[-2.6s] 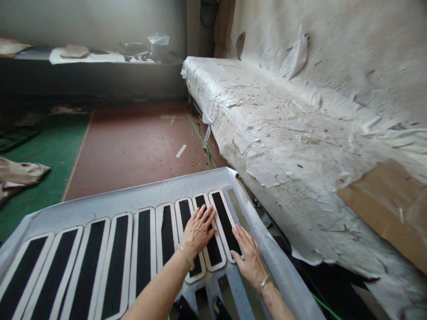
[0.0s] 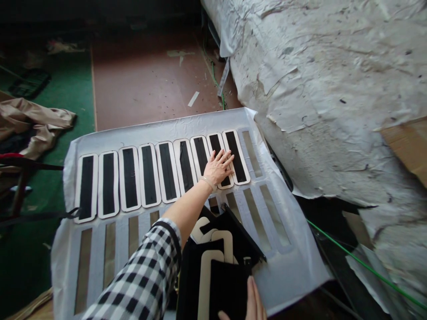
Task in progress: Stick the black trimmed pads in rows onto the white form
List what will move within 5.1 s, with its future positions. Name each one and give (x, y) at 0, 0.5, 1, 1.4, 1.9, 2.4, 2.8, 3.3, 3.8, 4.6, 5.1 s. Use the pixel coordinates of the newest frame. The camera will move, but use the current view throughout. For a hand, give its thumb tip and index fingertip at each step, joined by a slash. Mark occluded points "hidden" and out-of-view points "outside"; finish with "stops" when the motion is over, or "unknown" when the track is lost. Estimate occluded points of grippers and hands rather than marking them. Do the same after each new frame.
black pad with white trim: (223, 289) (240, 270) (263, 243) (250, 216) (288, 179) (289, 111) (274, 129) (261, 137) (260, 140) (263, 146) (272, 144)

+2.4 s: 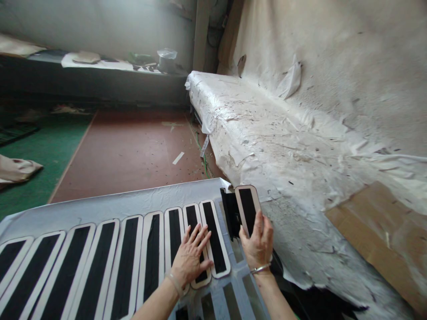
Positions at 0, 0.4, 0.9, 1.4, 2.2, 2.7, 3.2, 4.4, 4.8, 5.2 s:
black pad with white trim: (246, 213) (240, 221) (232, 224) (230, 227) (232, 234) (238, 234) stops
right hand: (245, 225)/(260, 212) (240, 235)/(252, 219) (230, 232)/(236, 216) (228, 236)/(233, 221) (247, 233)/(239, 218) (249, 235)/(241, 221) (259, 227)/(255, 224) (257, 235)/(255, 231) (244, 208)/(244, 201) (228, 191)/(231, 192)

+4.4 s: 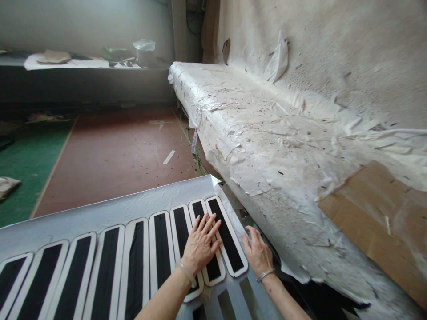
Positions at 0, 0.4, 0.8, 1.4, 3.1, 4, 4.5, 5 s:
right hand: (245, 235)/(244, 231) (230, 206)/(231, 199) (212, 190)/(216, 190) unknown

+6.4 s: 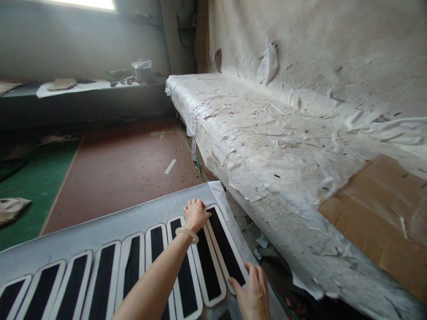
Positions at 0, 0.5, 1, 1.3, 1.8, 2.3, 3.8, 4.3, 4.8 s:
left hand: (209, 213)/(203, 209) (208, 206)/(208, 206) (208, 205)/(208, 207) (208, 207)/(209, 203) (224, 267)/(227, 244) outside unknown
right hand: (236, 274)/(244, 265) (239, 270)/(245, 266) (237, 268)/(244, 265) (237, 268)/(244, 265) (238, 278)/(243, 272) outside unknown

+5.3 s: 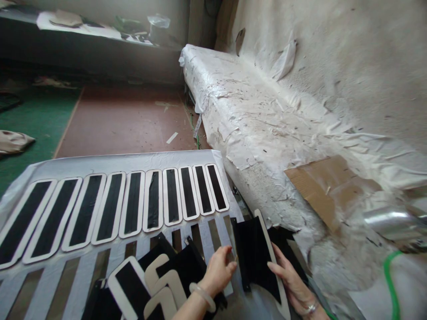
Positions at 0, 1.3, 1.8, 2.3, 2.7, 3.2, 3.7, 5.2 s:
black pad with white trim: (259, 258) (252, 266) (262, 248) (262, 236) (263, 232) (250, 241) (241, 240) (234, 238)
left hand: (234, 265)/(233, 249) (261, 289)/(257, 286) (250, 296)/(253, 276) (219, 277)/(226, 261) (221, 287)/(230, 264) (221, 281)/(230, 261) (224, 269)/(232, 244) (221, 244)/(231, 231)
right hand: (271, 259)/(265, 240) (272, 270)/(274, 249) (259, 249)/(284, 236) (256, 239)/(283, 231) (258, 234)/(286, 227) (247, 244)/(266, 234) (235, 243)/(250, 231) (231, 242)/(238, 229)

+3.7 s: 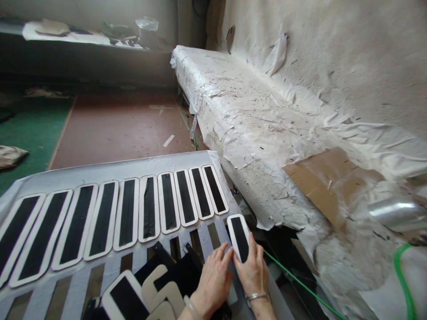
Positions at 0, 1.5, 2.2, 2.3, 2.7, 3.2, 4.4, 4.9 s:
black pad with white trim: (242, 244) (235, 243) (236, 253) stops
black pad with white trim: (162, 313) (162, 313) (162, 313) (162, 313) (162, 313) outside outside (266, 293)
left hand: (226, 277)/(232, 250) (222, 249)/(231, 235) (229, 250)/(233, 234) (228, 250)/(233, 235) (191, 254)/(194, 239) outside/(157, 311) outside/(193, 306) (213, 294)/(216, 287)
right hand: (236, 248)/(251, 234) (232, 247)/(238, 233) (242, 289)/(253, 269) (243, 290)/(252, 270) (205, 312)/(214, 287) unknown

